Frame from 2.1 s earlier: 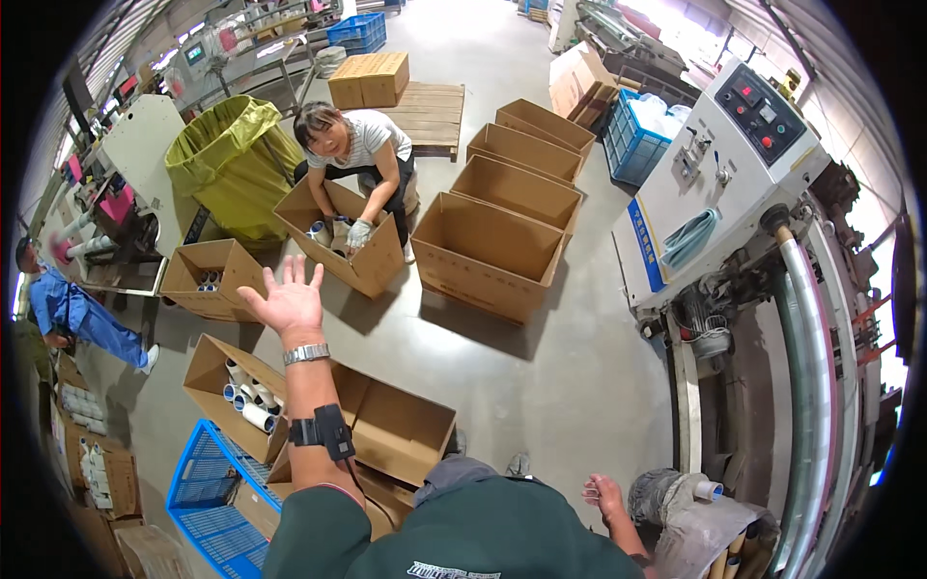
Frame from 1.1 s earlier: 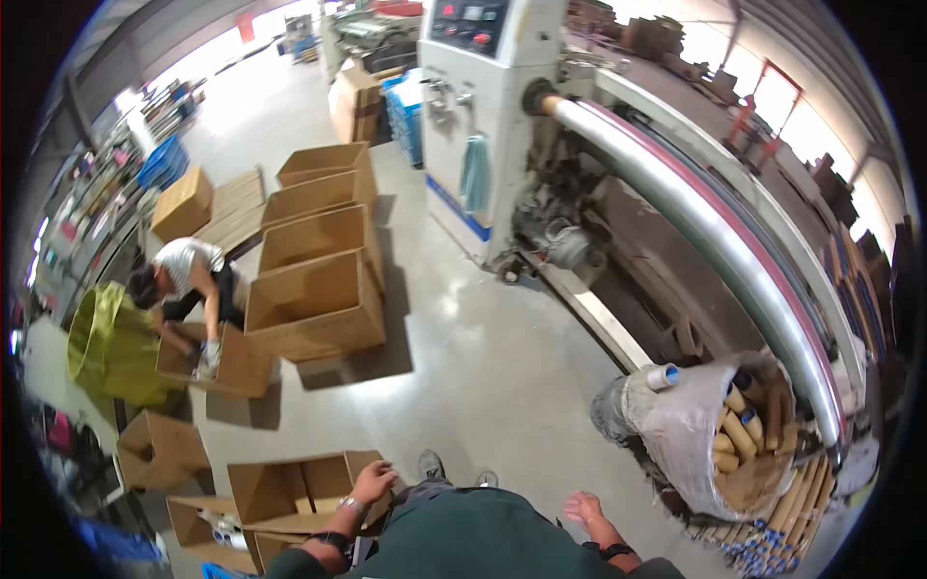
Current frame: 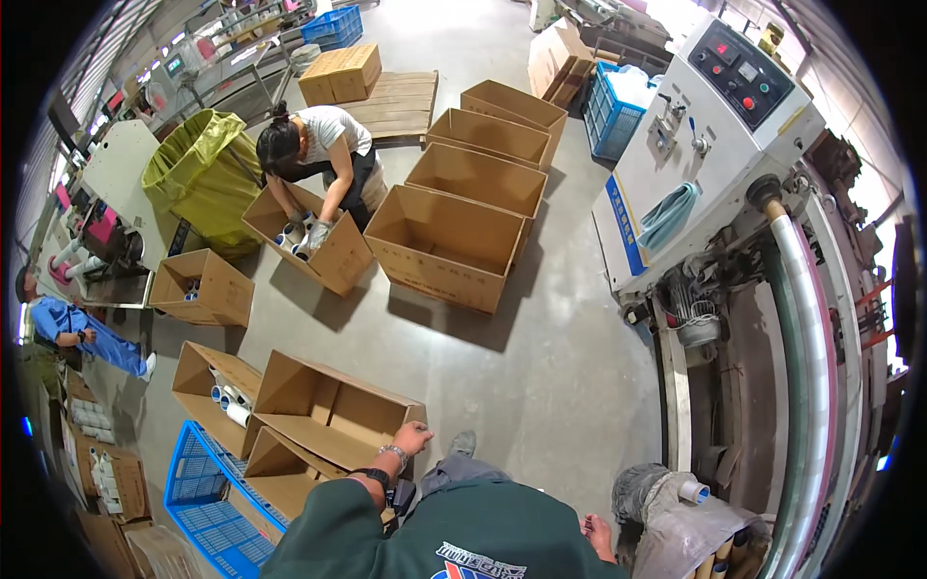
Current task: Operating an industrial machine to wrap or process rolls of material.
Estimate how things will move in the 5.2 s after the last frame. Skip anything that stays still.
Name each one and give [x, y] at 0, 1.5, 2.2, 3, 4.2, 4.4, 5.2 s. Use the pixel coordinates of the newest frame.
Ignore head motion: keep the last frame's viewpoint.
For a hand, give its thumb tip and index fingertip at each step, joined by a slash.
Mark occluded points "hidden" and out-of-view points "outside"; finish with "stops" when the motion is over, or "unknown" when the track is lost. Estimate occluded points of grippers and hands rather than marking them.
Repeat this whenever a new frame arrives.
left hand: [432, 431]/[427, 427] [534, 386]/[526, 379] [495, 438]/[487, 432] [500, 440]/[490, 432] [488, 451]/[480, 445] [491, 448]/[483, 441] [500, 435]/[496, 443]
right hand: [596, 515]/[586, 517] [624, 503]/[614, 506] [641, 497]/[632, 498] [635, 508]/[626, 510] [631, 502]/[621, 504] stops

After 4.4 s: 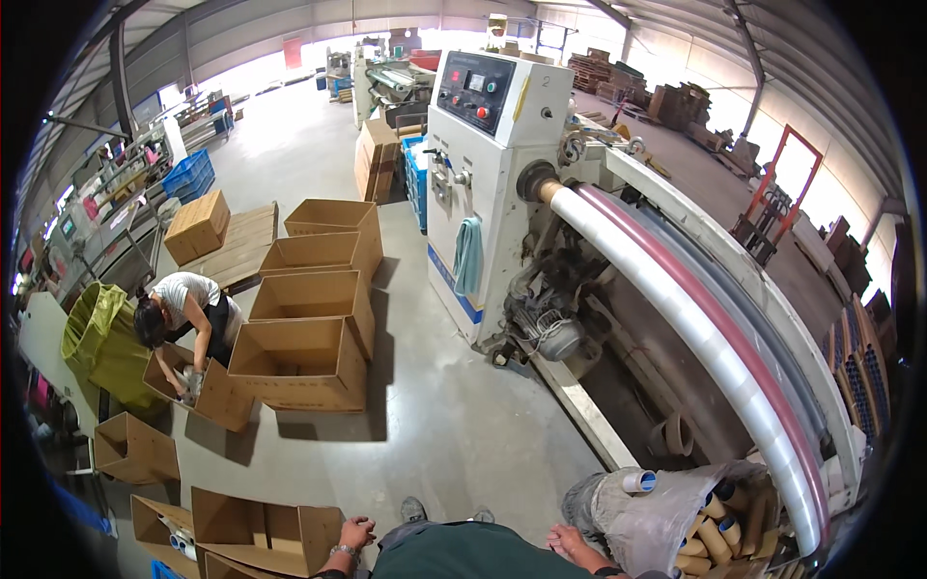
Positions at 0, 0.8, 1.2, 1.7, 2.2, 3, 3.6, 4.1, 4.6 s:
left hand: [372, 523]/[368, 519] [367, 508]/[370, 516] [361, 502]/[363, 503] [363, 504]/[363, 503] [368, 490]/[368, 491] [385, 496]/[382, 492] [366, 518]/[361, 521] [361, 424]/[358, 429] [383, 353]/[378, 356]
right hand: [556, 527]/[550, 531] [544, 523]/[540, 528] [541, 531]/[537, 536] [545, 534]/[539, 541] [541, 530]/[536, 534] [549, 548]/[545, 557] [565, 475]/[561, 484] [526, 411]/[525, 420] [525, 353]/[524, 361]

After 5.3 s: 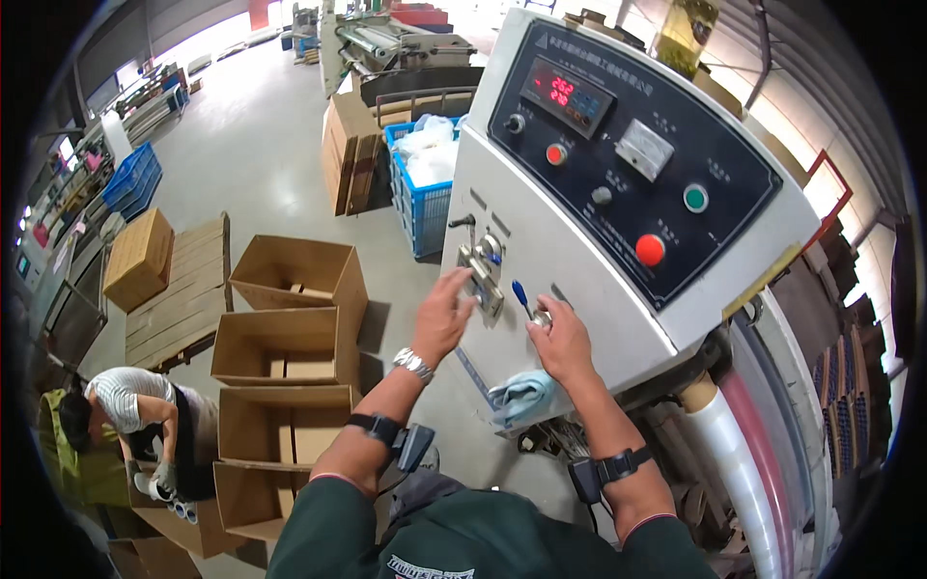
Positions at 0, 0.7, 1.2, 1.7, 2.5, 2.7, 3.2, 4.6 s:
left hand: [473, 302]/[468, 273] [486, 269]/[491, 266] [487, 259]/[492, 252] [493, 260]/[498, 256] [489, 256]/[494, 253] [479, 242]/[485, 237] [496, 361]/[492, 338] [736, 472]/[746, 440]
right hand: [532, 327]/[540, 302] [490, 293]/[494, 297] [485, 285]/[487, 286] [493, 285]/[493, 288] [497, 288]/[496, 289] [516, 294]/[515, 293] [579, 459]/[584, 453] [819, 462]/[818, 463]

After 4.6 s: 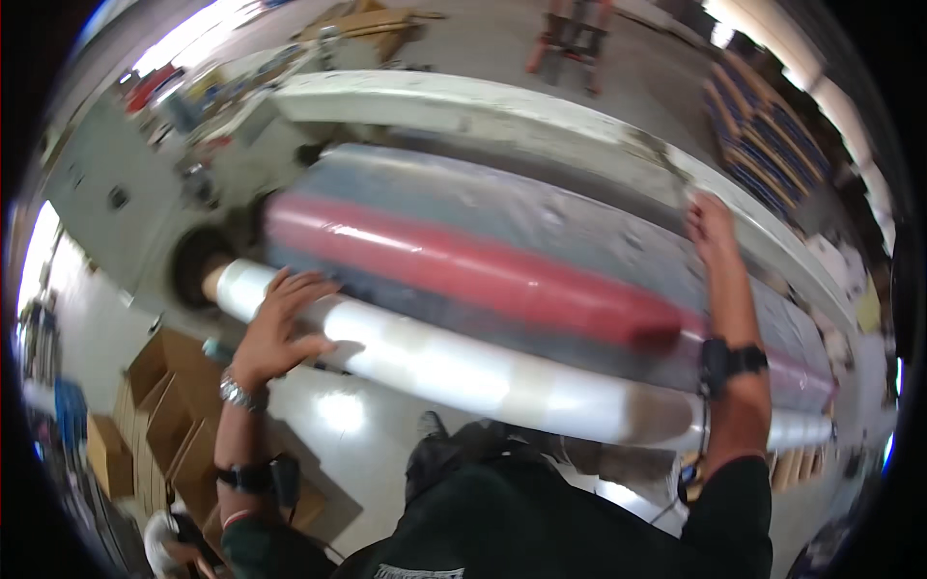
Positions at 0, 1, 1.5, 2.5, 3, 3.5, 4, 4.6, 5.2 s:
long white film roll: [507, 384] [507, 384] [507, 384] [647, 420] [542, 398] [713, 414] [789, 403] [816, 414] [834, 413]
small cutting knife: [692, 195] [266, 265] hidden hidden hidden hidden hidden hidden hidden
left hand: [334, 347]/[329, 290] [255, 255]/[254, 244] [199, 236]/[203, 229] [437, 348]/[426, 330] [340, 391]/[368, 345] [459, 409]/[462, 382] [686, 426]/[670, 394] [740, 424]/[716, 406] [819, 419]/[813, 404]
right hand: [693, 193]/[692, 196] [285, 259]/[287, 255] [484, 340]/[487, 339] [824, 311]/[822, 307] [711, 305]/[709, 275] [762, 440]/[784, 393] [778, 426]/[783, 399] [833, 424]/[842, 415] [841, 421]/[838, 408]

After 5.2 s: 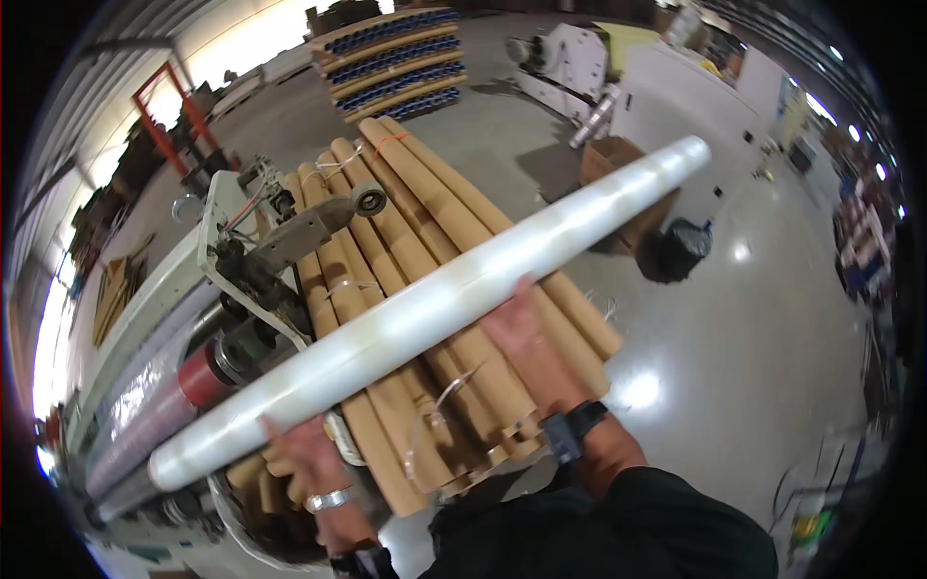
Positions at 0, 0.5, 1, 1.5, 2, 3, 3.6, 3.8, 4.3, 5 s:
long white film roll: [427, 311] [696, 223] [810, 409] hidden hidden hidden hidden hidden hidden hidden
long cardboard core: hidden hidden hidden hidden hidden hidden [433, 371] [442, 359] [467, 561] [518, 366]
left hand: [262, 419]/[275, 391] [598, 267]/[578, 230] [823, 378]/[820, 315] unknown
right hand: [528, 270]/[498, 258] [788, 247]/[767, 226] [770, 449]/[819, 438] unknown

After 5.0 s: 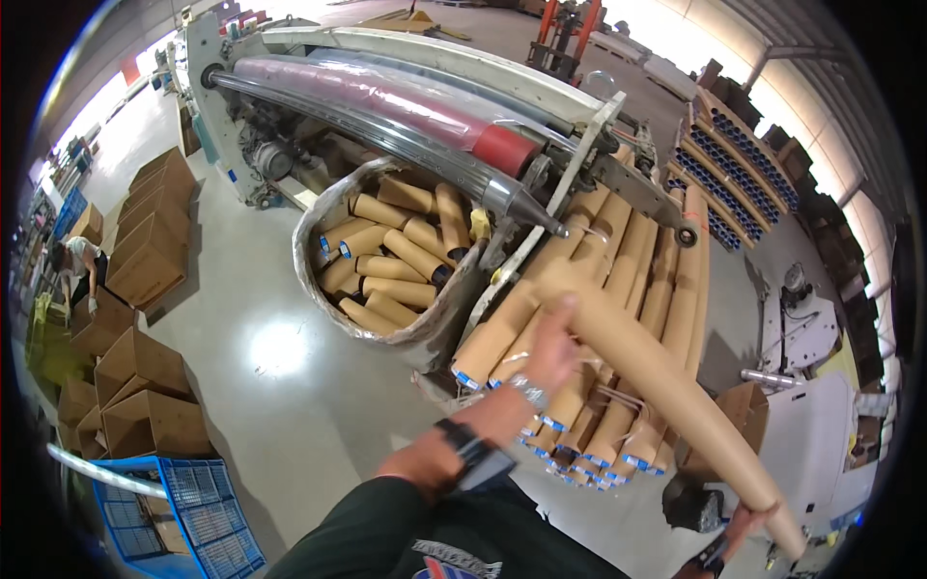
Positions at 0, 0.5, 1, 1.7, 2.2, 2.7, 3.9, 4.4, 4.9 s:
long cardboard core: [674, 391] [621, 270] [348, 136] [348, 136] [415, 161] [301, 120] [238, 77] [234, 71] [234, 71]
short cardboard core: hidden hidden [347, 309] [370, 118] [635, 324] [466, 133] hidden [232, 38] [232, 38]
left hand: [569, 296]/[580, 291] [475, 186]/[489, 190] [340, 323]/[335, 318] [410, 230]/[401, 222] [418, 169]/[440, 142] [295, 104]/[306, 88] [189, 111]/[181, 107] [187, 96]/[184, 94] [190, 96]/[194, 100]
right hand: [770, 498]/[770, 491] [757, 410]/[759, 404] [383, 309]/[364, 274] [425, 256]/[440, 210] [637, 386]/[666, 340] [491, 227]/[500, 175] [249, 95]/[267, 78] [272, 65]/[284, 54] [264, 77]/[280, 66]

